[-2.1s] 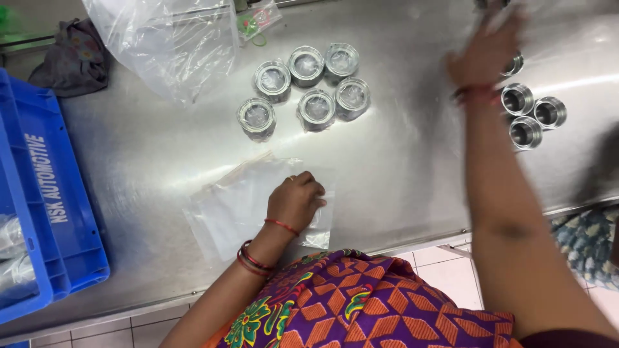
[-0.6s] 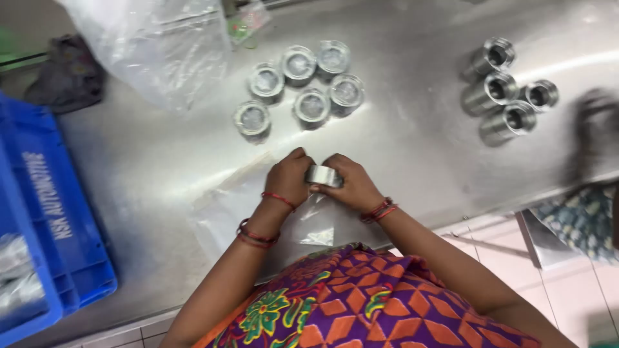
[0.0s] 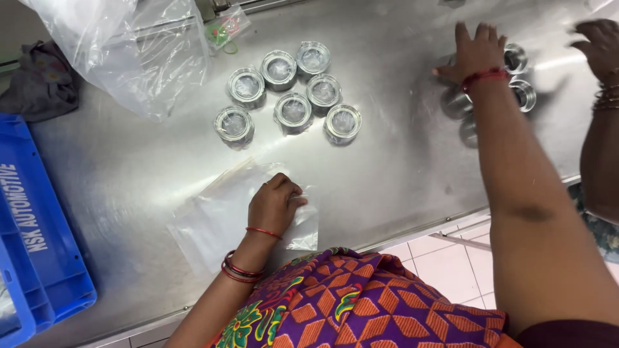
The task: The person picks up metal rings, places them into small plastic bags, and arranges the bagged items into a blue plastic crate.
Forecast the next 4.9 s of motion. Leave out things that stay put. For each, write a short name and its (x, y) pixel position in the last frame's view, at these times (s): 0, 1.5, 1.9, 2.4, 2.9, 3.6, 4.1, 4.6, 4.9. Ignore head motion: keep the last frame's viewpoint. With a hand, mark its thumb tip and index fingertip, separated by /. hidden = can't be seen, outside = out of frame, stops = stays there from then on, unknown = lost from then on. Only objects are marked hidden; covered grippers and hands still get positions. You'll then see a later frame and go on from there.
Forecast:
metal ring: (312, 58) (312, 58) (312, 40) (302, 29) stops
metal ring: (324, 93) (324, 93) (321, 74) (309, 61) stops
metal ring: (342, 124) (342, 124) (344, 103) (326, 91) stops
metal ring: hidden (300, 177) (339, 139) (329, 125) stops
metal ring: (495, 115) (495, 115) (495, 115) (447, 129) (326, 175) (320, 175) (361, 102) stops
metal ring: hidden (477, 82) (477, 82) (477, 82) (477, 82) (477, 82) (477, 82) (408, 142) (322, 178)
stack of small clear plastic bags: (237, 217) (234, 214) (254, 205) (263, 203) (250, 206) (250, 206) (252, 202) (247, 202) (239, 206)
left hand: (305, 200)/(300, 195) (290, 185)/(288, 170) (305, 209)/(309, 201) (312, 186)/(310, 185) (313, 188)/(308, 188) (310, 186)/(307, 173) (297, 183)/(293, 183) (307, 186)/(305, 183) (311, 189)/(311, 184)
right hand: (432, 72)/(460, 22) (301, 187)/(309, 169) (357, 153)/(358, 130) (429, 143)/(471, 104) (342, 181)/(337, 157) (324, 197)/(320, 174) (407, 122)/(413, 76) (411, 163)/(406, 122) (338, 186)/(338, 167)

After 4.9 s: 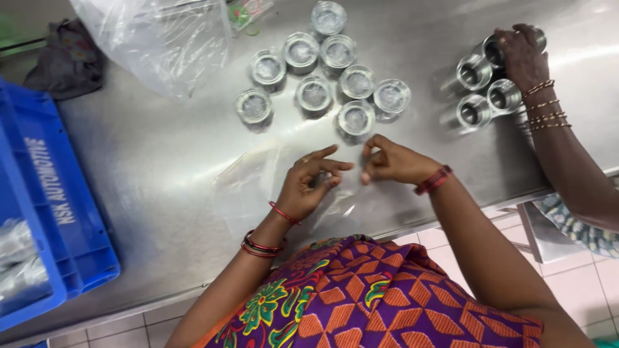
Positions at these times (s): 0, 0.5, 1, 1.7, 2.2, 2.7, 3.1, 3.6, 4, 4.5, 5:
metal ring: (352, 171) (322, 182) (327, 167) (286, 129) stops
metal ring: (473, 111) (473, 111) (473, 111) (386, 175) (402, 165) (394, 164) (394, 164) (385, 168) (344, 185) (332, 181) (390, 163)
left hand: (340, 182)/(340, 177) (325, 195)/(315, 158) (318, 194)/(303, 167) (325, 183)/(327, 181) (337, 193)/(336, 192) (263, 168)/(275, 165) (273, 186)/(244, 157) (338, 189)/(336, 182) (324, 187)/(325, 183) (306, 183)/(303, 180) (314, 187)/(305, 169)
right hand: (364, 180)/(362, 162) (328, 178)/(332, 167) (336, 170)/(331, 155) (386, 197)/(374, 153) (401, 190)/(395, 148) (331, 197)/(335, 138) (316, 186)/(328, 160) (379, 192)/(382, 149) (358, 186)/(359, 162) (342, 192)/(337, 169) (403, 178)/(402, 159)

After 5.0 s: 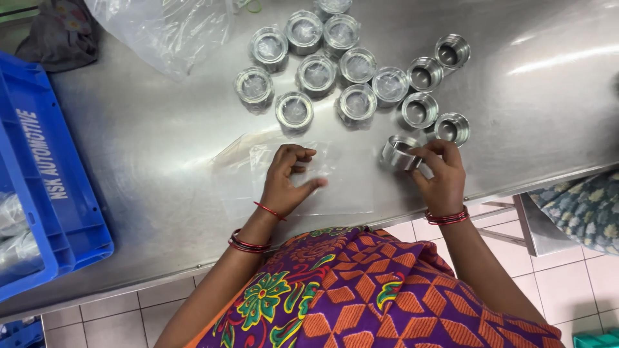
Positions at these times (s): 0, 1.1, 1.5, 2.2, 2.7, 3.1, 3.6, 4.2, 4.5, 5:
metal ring: (357, 103) (357, 103) (357, 103) (357, 103) (357, 103) (357, 101) (347, 86) stops
metal ring: (400, 153) (401, 150) (375, 168) (334, 171) (336, 172) (380, 129) (391, 106) stops
metal ring: (451, 129) (451, 129) (451, 129) (451, 129) (451, 129) (451, 129) (453, 145) (432, 168) (393, 176) (365, 167)
stack of small clear plastic bags: (271, 179) (271, 179) (271, 179) (271, 179) (271, 179) (271, 179) (285, 179) (270, 176) stops
left hand: (322, 174)/(314, 156) (337, 181)/(335, 167) (328, 171)/(329, 165) (326, 184)/(321, 164) (323, 182)/(315, 164) (313, 171)/(313, 167) (332, 176)/(332, 175) (369, 183)/(367, 183) (366, 175)/(366, 171) (342, 179)/(342, 160)
right hand: (413, 169)/(414, 149) (399, 174)/(421, 145) (371, 180)/(379, 138) (332, 171)/(336, 162) (345, 175)/(347, 158) (385, 150)/(379, 135) (428, 162)/(452, 127) (412, 192)/(419, 151) (393, 184)/(393, 163) (351, 172)/(358, 160)

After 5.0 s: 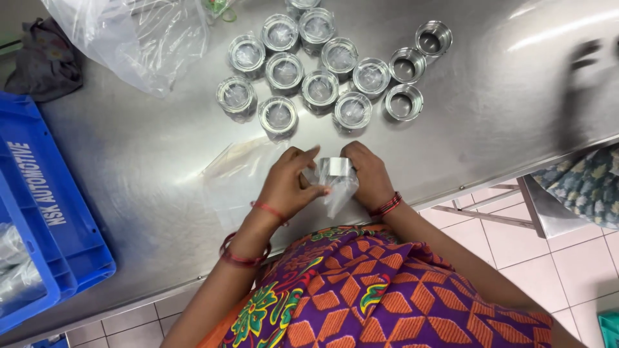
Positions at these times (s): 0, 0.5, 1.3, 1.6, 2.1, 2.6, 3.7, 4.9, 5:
metal ring: (336, 168) (347, 170) (344, 138) stops
metal ring: (403, 103) (403, 103) (387, 117) (328, 179) (313, 184) (318, 172) (324, 146) (319, 153) (319, 153)
metal ring: hidden hidden hidden hidden hidden (443, 104) (443, 104) (302, 200) (306, 197)
left hand: (326, 181)/(324, 161) (320, 179)/(318, 158) (322, 184)/(319, 180) (316, 180)/(313, 176) (312, 196)/(309, 184) (315, 178)/(313, 164) (304, 169)/(299, 164) (310, 188)/(314, 174) (315, 188)/(316, 175)
right hand: (336, 173)/(343, 161) (353, 177)/(352, 162) (377, 129)/(416, 83) (356, 183)/(366, 142) (319, 185)/(318, 167) (329, 175)/(331, 160) (355, 166)/(345, 150) (332, 209)/(318, 170) (325, 204)/(316, 173)

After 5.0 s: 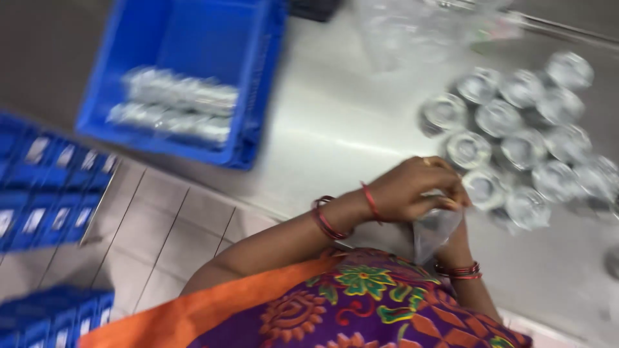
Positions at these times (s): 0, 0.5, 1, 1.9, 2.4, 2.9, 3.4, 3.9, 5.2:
metal ring: (444, 113) (444, 113) (444, 113) (444, 113) (444, 113) (444, 113) (444, 113) (444, 113) (461, 159)
metal ring: (498, 118) (498, 118) (498, 118) (498, 118) (498, 118) (498, 118) (498, 118) (498, 118) (477, 175)
metal ring: (523, 149) (523, 149) (523, 149) (523, 149) (523, 149) (523, 149) (523, 149) (523, 149) (555, 219)
metal ring: (468, 150) (468, 150) (478, 145) (382, 148) (306, 151) (195, 94) hidden hidden (181, 88)
metal ring: (555, 181) (555, 181) (555, 181) (555, 181) (555, 181) (555, 181) (555, 181) (555, 181) (569, 223)
metal ring: (528, 208) (528, 208) (542, 195) (498, 179) (356, 151) (223, 97) (202, 88) hidden (199, 100)
metal ring: (484, 189) (484, 189) (491, 185) (405, 165) (335, 149) (212, 94) hidden hidden (190, 95)
metal ring: (437, 208) (440, 207) (529, 208) (502, 183) (403, 144) (255, 96) (235, 92) (231, 103) (231, 103)
left hand: (452, 206)/(464, 197) (420, 208)/(422, 199) (459, 205)/(481, 170) (442, 160)/(460, 123) (352, 154)/(341, 110) (228, 56)/(236, 64) (236, 74)/(230, 76) (267, 83)/(262, 55) (443, 178)/(467, 160)
right hand: (413, 224)/(428, 194) (441, 227)/(445, 198) (507, 215)/(522, 200) (462, 196)/(491, 168) (373, 164)/(390, 107) (242, 52)/(242, 59) (225, 101)/(243, 72) (348, 169)/(358, 132) (507, 229)/(541, 202)

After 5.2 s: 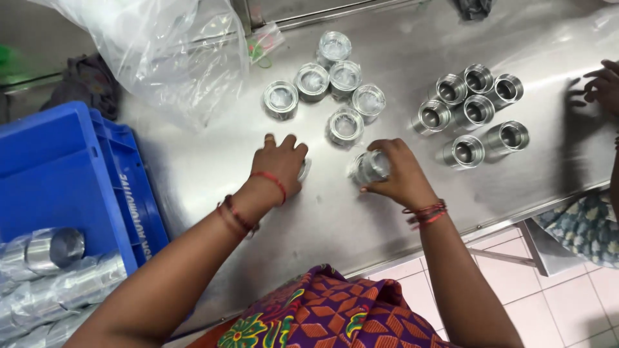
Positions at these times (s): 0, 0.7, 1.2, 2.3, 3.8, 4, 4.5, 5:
metal ring: (279, 164) (207, 196) (32, 260) outside stops
metal ring: (280, 100) (280, 100) (280, 100) (280, 100) outside outside outside outside
metal ring: (311, 81) (311, 81) (311, 81) (311, 81) outside outside outside outside
metal ring: (300, 169) (221, 199) (34, 259) (18, 283) stops
metal ring: (344, 128) (344, 128) (344, 128) (310, 146) outside (4, 246) outside outside
metal ring: (366, 170) (221, 213) (25, 265) (31, 275) stops
metal ring: (368, 102) (368, 102) (368, 102) (368, 102) (6, 228) (38, 232) (14, 244) outside
metal ring: (377, 165) (255, 202) (65, 245) (70, 254) stops
left hand: (293, 181)/(301, 153) (242, 215)/(229, 169) (96, 261)/(60, 204) (201, 181)/(180, 113) outside outside/(8, 203) (6, 228)/(21, 217) (7, 265)/outside
right hand: (370, 186)/(374, 148) (258, 225)/(266, 159) (88, 267)/(62, 210) (296, 149)/(331, 128) (13, 205)/(17, 182) (9, 201)/(28, 190) (16, 238)/(17, 216) (156, 75)/(146, 68)

